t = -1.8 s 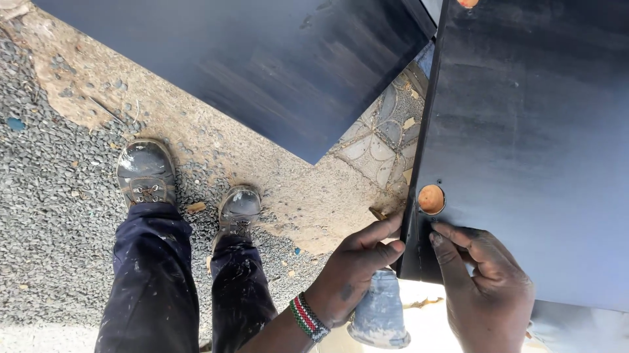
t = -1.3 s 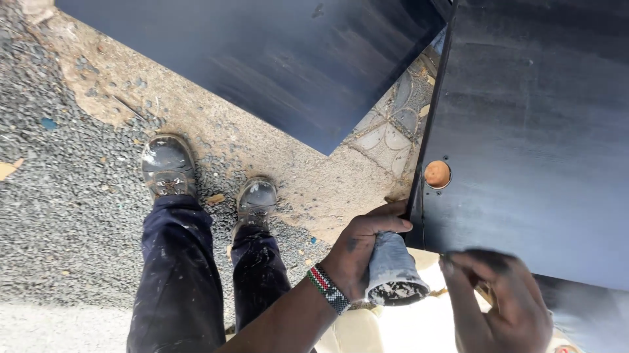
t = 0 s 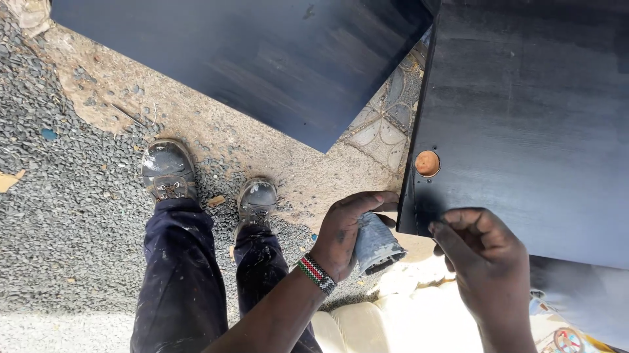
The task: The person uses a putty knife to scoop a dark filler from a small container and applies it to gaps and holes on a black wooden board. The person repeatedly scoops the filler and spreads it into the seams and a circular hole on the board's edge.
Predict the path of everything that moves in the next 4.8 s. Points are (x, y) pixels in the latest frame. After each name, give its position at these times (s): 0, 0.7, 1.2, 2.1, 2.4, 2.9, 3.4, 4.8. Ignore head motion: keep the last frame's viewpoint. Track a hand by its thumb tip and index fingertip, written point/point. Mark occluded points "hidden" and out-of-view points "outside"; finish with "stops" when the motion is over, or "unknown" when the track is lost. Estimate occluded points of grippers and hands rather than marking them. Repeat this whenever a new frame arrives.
small plastic cup of dark filler: (376, 245) (342, 212) (281, 169) (295, 149) (271, 187) (293, 162) (373, 210) (380, 222)
small dark putty scraper: (435, 224) (372, 192) (305, 121) (308, 116) (303, 136) (332, 204) (413, 179) hidden
left hand: (381, 199)/(397, 195) (335, 177)/(337, 176) (264, 147)/(268, 150) (276, 124)/(284, 126) (251, 157)/(266, 151) (281, 138)/(288, 133) (392, 179)/(397, 165) (402, 184)/(379, 191)
right hand: (435, 229)/(443, 225) (375, 201)/(376, 194) (305, 123)/(303, 124) (308, 117)/(309, 119) (308, 139)/(307, 135) (334, 210)/(341, 204) (421, 188)/(421, 175) (414, 177)/(410, 164)

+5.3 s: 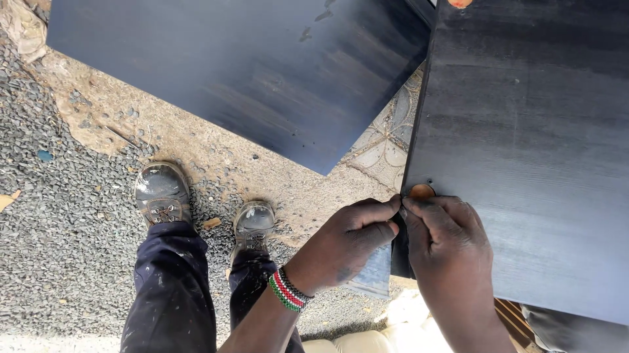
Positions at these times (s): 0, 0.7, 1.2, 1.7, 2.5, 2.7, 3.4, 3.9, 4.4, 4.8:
small plastic cup of dark filler: (372, 274) (373, 274) (375, 287) (367, 281) (367, 272) (369, 271) (342, 243) (331, 231) (327, 229) (334, 231)
small dark putty scraper: hidden (406, 251) (404, 260) (401, 268) (400, 207) (402, 228) (363, 282) (350, 271) (339, 261) (330, 254)
left hand: (397, 229)/(386, 237) (396, 228)/(406, 200) (396, 241)/(407, 205) (389, 238)/(400, 200) (384, 235)/(397, 200) (385, 233)/(399, 199) (339, 206)/(345, 199) (337, 201)/(339, 189) (335, 199)/(332, 183) (332, 196)/(329, 187)
right hand: (410, 216)/(406, 200) (416, 260)/(411, 250) (412, 219)/(408, 207) (413, 288)/(403, 268) (416, 247)/(401, 208) (433, 270)/(405, 233) (366, 295)/(365, 276) (327, 253)/(341, 277) (317, 254)/(323, 280) (331, 261)/(327, 257)

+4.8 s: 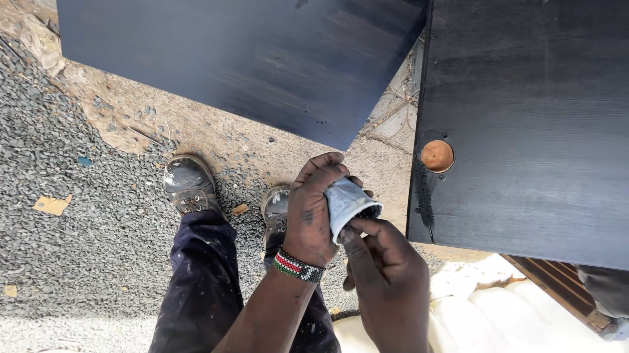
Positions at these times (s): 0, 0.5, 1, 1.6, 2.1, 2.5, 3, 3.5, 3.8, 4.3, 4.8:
small plastic cup of dark filler: (350, 206) (348, 206) (351, 208) (349, 206) (384, 255) (391, 265) (398, 265) (392, 268) (397, 265) (395, 265) (388, 259)
small dark putty scraper: (347, 229) (356, 226) (355, 219) (355, 230) (466, 236) (423, 212) (430, 234) (433, 212) (425, 199) (430, 238) (447, 197)
left hand: (344, 170)/(341, 160) (335, 170)/(339, 166) (340, 178)/(342, 170) (332, 170)/(333, 170) (394, 203)/(406, 208) (413, 207)/(402, 232) (412, 206)/(370, 231) (412, 206)/(411, 227) (411, 205)/(420, 219) (413, 207)/(400, 221) (407, 202)/(406, 211)
right hand: (348, 237)/(344, 233) (356, 238)/(361, 223) (360, 227)/(359, 215) (364, 234)/(361, 228) (470, 243)/(469, 231) (438, 217)/(432, 210) (446, 250)/(429, 235) (449, 215)/(442, 208) (440, 232)/(425, 198) (444, 249)/(431, 238) (464, 207)/(452, 186)

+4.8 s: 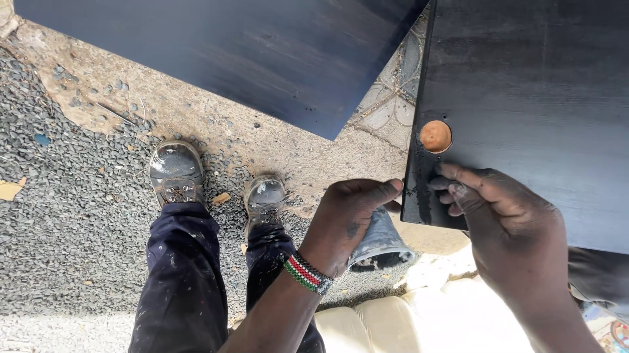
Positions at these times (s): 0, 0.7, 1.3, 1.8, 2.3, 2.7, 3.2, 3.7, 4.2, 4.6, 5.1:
small plastic cup of dark filler: (379, 243) (390, 232) (342, 183) (331, 186) (323, 181) (334, 182) (335, 179) (343, 173) (344, 169) stops
small dark putty scraper: (441, 180) (422, 149) hidden hidden (334, 198) (339, 195) (346, 192) (350, 183) (352, 183) (354, 182) (362, 175)
left hand: (401, 186)/(399, 195) (404, 170)/(412, 140) (345, 152)/(346, 141) (332, 154)/(329, 141) (316, 147)/(314, 145) (326, 144)/(320, 140) (322, 141)/(322, 138) (329, 149)/(334, 139) (323, 133)/(329, 134) (340, 157)/(333, 131) (342, 157)/(333, 128)
right hand: (458, 190)/(446, 169) (437, 149)/(434, 143) (337, 214)/(356, 239) (319, 208)/(323, 231) (337, 212)/(335, 198) (333, 215)/(339, 210) (350, 206)/(358, 188) (355, 194)/(358, 184) (358, 193)/(359, 180) (358, 194)/(354, 170) (372, 186)/(371, 171)

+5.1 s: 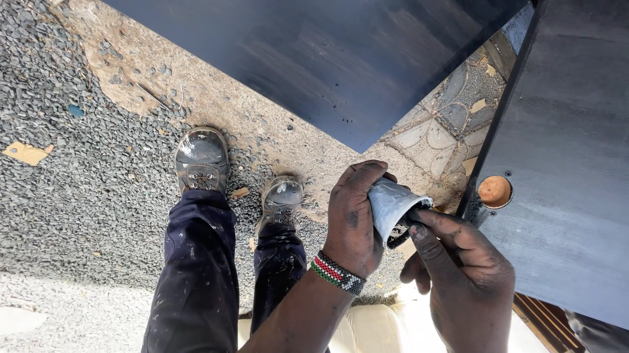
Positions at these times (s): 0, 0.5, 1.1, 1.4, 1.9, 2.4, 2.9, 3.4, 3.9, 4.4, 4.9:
small plastic cup of dark filler: (395, 209) (400, 213) (432, 272) (432, 275) (423, 305) (430, 314) (434, 303) (413, 294) (419, 307) (419, 293) (429, 295)
small dark putty scraper: (411, 220) (424, 222) (481, 190) (490, 199) (506, 215) (493, 205) (488, 204) (502, 288) (474, 270) (478, 300) (465, 277)
left hand: (392, 197)/(389, 167) (387, 172)/(389, 174) (460, 228)/(477, 188) (462, 233)/(478, 194) (457, 249)/(484, 191) (464, 255)/(485, 206) (466, 252)/(488, 209) (453, 244)/(439, 230) (464, 251)/(426, 265) (460, 242)/(450, 258) (467, 240)/(427, 250)
right hand: (420, 234)/(420, 217) (437, 247)/(435, 221) (492, 194)/(491, 186) (506, 224)/(479, 193) (512, 223)/(517, 216) (509, 213)/(509, 203) (489, 241)/(486, 209) (507, 295)/(507, 278) (477, 280)/(477, 275) (478, 302)/(480, 304) (468, 284)/(473, 277)

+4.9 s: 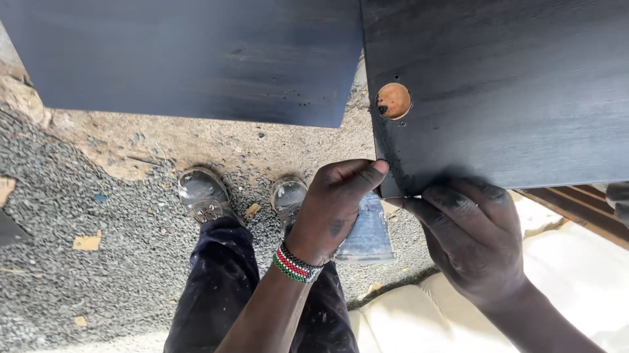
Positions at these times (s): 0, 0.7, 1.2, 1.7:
small plastic cup of dark filler: (369, 232) (359, 241) (365, 241) (343, 205)
small dark putty scraper: (406, 201) (403, 177) (418, 217) (385, 188)
left hand: (387, 164)/(351, 190) (389, 174)/(369, 204) (400, 177)/(410, 188) (389, 153)/(357, 167)
right hand: (415, 206)/(411, 197) (412, 197)/(405, 184) (426, 212)/(431, 211) (392, 196)/(397, 185)

